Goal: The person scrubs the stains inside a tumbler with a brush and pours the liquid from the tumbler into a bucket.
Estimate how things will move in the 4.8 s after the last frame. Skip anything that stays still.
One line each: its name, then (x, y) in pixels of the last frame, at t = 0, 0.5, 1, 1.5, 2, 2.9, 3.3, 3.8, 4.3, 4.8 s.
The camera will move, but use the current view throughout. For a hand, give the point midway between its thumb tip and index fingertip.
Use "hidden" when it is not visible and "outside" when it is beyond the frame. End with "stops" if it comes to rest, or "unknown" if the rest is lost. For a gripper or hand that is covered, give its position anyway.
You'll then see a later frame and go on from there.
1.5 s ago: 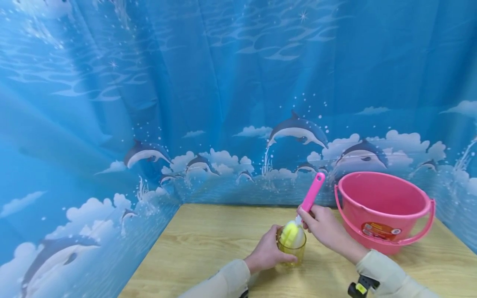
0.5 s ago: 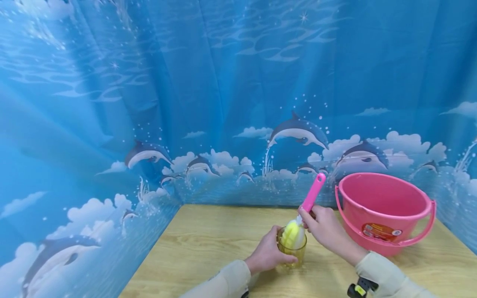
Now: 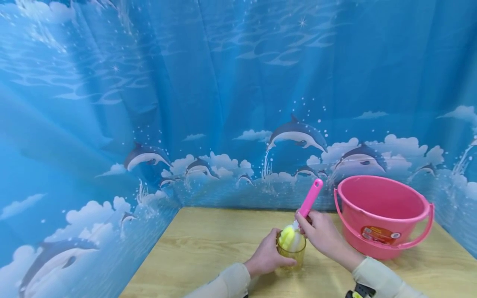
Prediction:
sponge brush with pink handle: (303, 214) (302, 215) (303, 212) (301, 209) (299, 208) (297, 213) (293, 218) (295, 212) stops
right hand: (296, 218) (296, 219) (297, 216) (297, 212) (295, 212) (292, 217) (290, 225) (290, 215) stops

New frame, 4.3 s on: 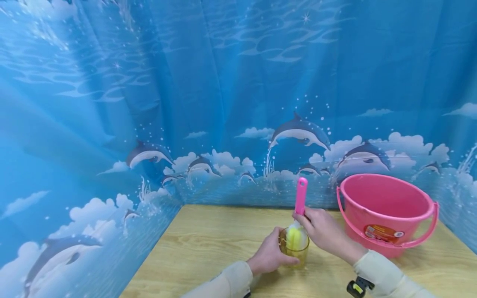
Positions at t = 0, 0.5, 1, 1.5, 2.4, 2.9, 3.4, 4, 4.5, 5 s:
sponge brush with pink handle: (299, 214) (300, 211) (303, 212) (296, 217) (295, 214) (298, 211) (301, 205) (302, 205) (302, 206) (308, 208)
right hand: (293, 218) (294, 214) (297, 219) (291, 223) (290, 220) (294, 219) (297, 210) (297, 209) (296, 210) (302, 211)

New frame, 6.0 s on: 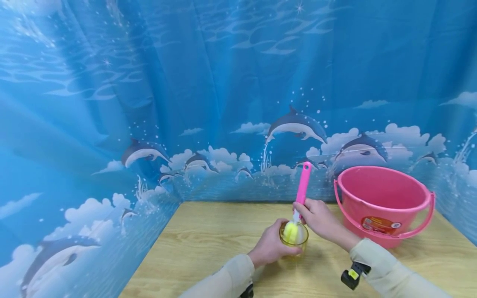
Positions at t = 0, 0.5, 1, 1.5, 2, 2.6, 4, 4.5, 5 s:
sponge brush with pink handle: (300, 203) (301, 204) (300, 207) (298, 218) (294, 224) (294, 227) (292, 228) (289, 219) (286, 215)
right hand: (293, 208) (296, 209) (294, 212) (293, 223) (292, 229) (292, 230) (289, 232) (286, 223) (283, 219)

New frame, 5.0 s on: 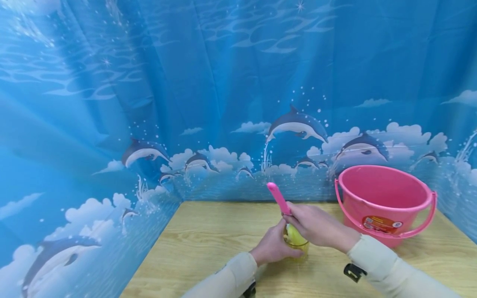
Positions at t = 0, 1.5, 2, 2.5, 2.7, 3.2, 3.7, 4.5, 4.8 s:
sponge brush with pink handle: (287, 214) (280, 210) (287, 201) (299, 199) (297, 204) (296, 204) (297, 208) (305, 199) (307, 199)
left hand: (300, 232) (302, 244) (301, 242) stops
right hand: (283, 219) (276, 216) (282, 207) (292, 201) (291, 207) (290, 211) (291, 210) (296, 204) (300, 201)

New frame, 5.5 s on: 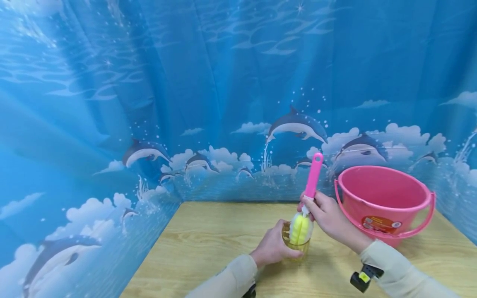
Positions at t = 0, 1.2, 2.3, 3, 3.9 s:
sponge brush with pink handle: (309, 199) (328, 223) (326, 253) (325, 253) (326, 256)
right hand: (302, 199) (321, 225) (323, 259) (323, 262) (374, 185)

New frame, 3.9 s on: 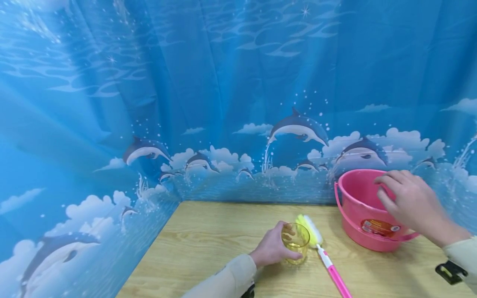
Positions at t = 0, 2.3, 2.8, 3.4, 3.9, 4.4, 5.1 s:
yellow transparent tumbler: (295, 243) (323, 211) (339, 195) (348, 190) (351, 186) (352, 184) (357, 182)
left hand: (298, 243) (325, 209) (340, 196) (350, 189) (352, 186) (353, 185) (357, 186)

